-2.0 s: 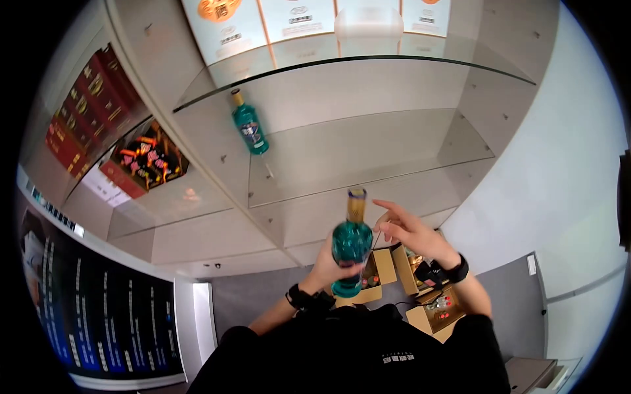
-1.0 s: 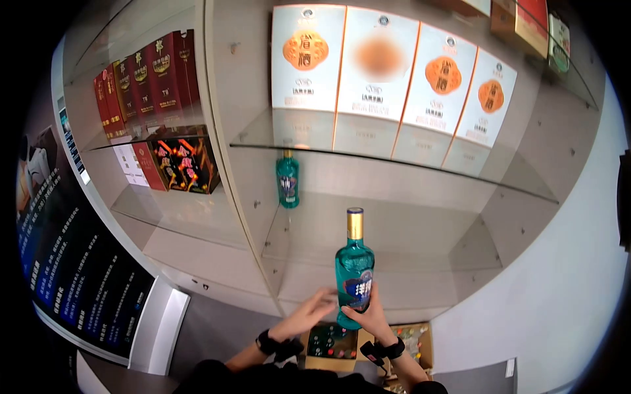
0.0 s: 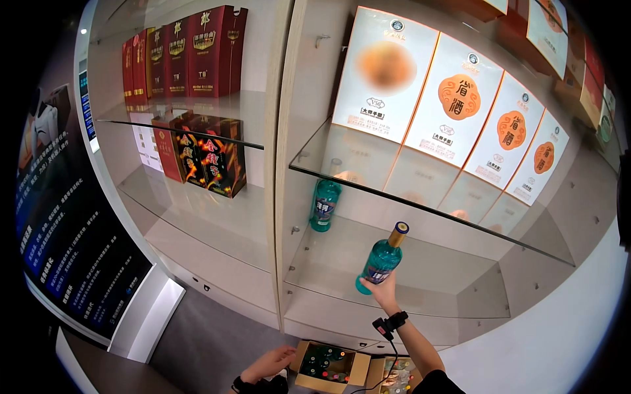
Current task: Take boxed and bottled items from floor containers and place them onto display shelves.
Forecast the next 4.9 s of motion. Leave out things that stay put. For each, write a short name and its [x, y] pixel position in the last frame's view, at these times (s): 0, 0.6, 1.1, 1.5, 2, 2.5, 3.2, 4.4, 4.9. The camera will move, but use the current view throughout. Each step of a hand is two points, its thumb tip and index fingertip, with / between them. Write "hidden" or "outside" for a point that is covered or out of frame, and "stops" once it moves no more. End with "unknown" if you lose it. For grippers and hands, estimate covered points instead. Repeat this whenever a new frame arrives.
teal liquor bottle with gold cap: [382, 260] [379, 262] [379, 262] [379, 257] [375, 247] [372, 241] [357, 217] hidden hidden
left hand: [294, 355]/[294, 349] [294, 361]/[293, 358] [299, 368]/[298, 363] [300, 369]/[297, 364] [301, 368]/[296, 364] [300, 368]/[296, 365] [293, 367]/[288, 362] unknown
right hand: [361, 278]/[381, 258] [360, 276]/[382, 258] [359, 281]/[379, 262] [358, 277]/[377, 259] [355, 268]/[374, 250] [354, 261]/[373, 245] [342, 237]/[360, 225] unknown

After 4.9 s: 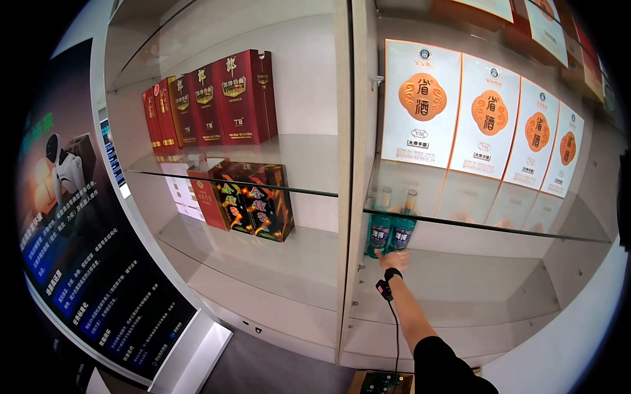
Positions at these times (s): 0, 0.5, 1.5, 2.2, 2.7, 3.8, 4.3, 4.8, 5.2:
teal liquor bottle with gold cap: hidden hidden [403, 380] [403, 380] [398, 379] outside [444, 390] [452, 392] [467, 329]

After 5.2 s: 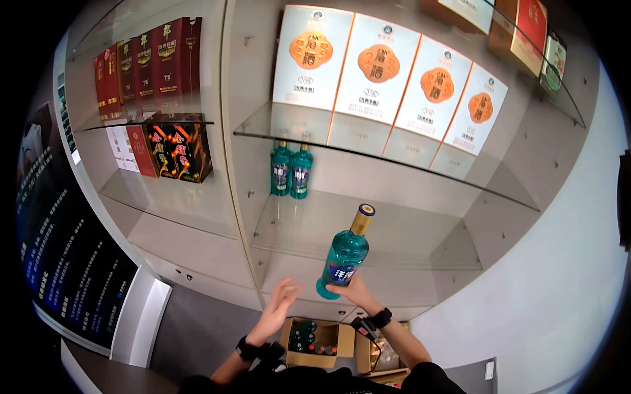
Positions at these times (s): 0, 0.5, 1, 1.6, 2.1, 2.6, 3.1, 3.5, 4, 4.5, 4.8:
teal liquor bottle with gold cap: [345, 255] [333, 214] [323, 213] [325, 200] [324, 191] [324, 183] [322, 177] stops
left hand: [294, 292]/[297, 278] [231, 333]/[234, 330] [233, 335]/[236, 332] [234, 343]/[237, 340] [224, 344]/[226, 341] [253, 341]/[255, 339] [245, 347]/[247, 344] [242, 356]/[244, 353] [259, 351]/[259, 347] [273, 367]/[273, 365] [269, 377]/[269, 377]
right hand: [327, 286]/[333, 263] [320, 234]/[332, 215] [311, 233]/[324, 214] [314, 221]/[324, 204] [313, 212]/[326, 205] [314, 203]/[324, 197] [313, 192]/[320, 186] [309, 196]/[325, 187] [329, 328]/[330, 325] [341, 368]/[343, 370] [315, 362]/[316, 363]

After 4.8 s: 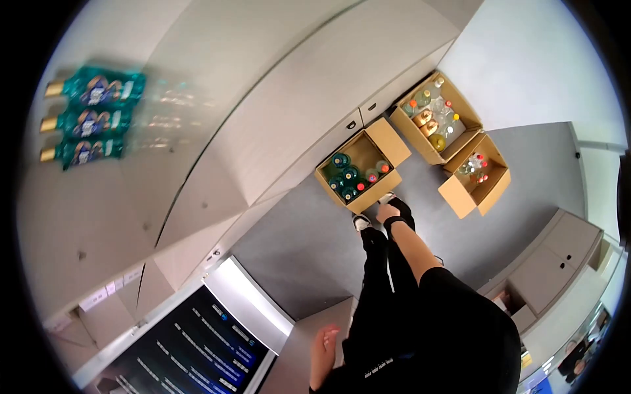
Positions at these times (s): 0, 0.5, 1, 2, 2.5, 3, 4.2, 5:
teal liquor bottle with gold cap: [349, 194] [347, 193] [351, 193] [256, 333] [215, 386] [179, 361] [118, 100] [123, 95]
left hand: [333, 330]/[335, 325] [337, 306]/[338, 304] [346, 310]/[347, 306] [292, 353]/[233, 304] outside/[175, 366] [166, 388]/[145, 334] [284, 377]/[281, 363] [291, 368]/[290, 355]
right hand: [378, 210]/[380, 208] [344, 191]/[344, 192] [345, 197]/[345, 200] outside/[246, 338] outside/[233, 347] [246, 384]/[201, 321] [138, 139]/[133, 82] [140, 134]/[138, 77]

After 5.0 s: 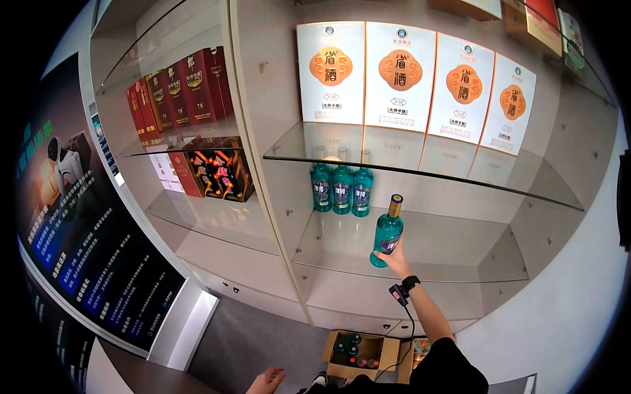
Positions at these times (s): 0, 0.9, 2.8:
teal liquor bottle with gold cap: [386, 233] [384, 216] hidden
right hand: [374, 248]/[390, 233] [374, 233]/[388, 216] unknown

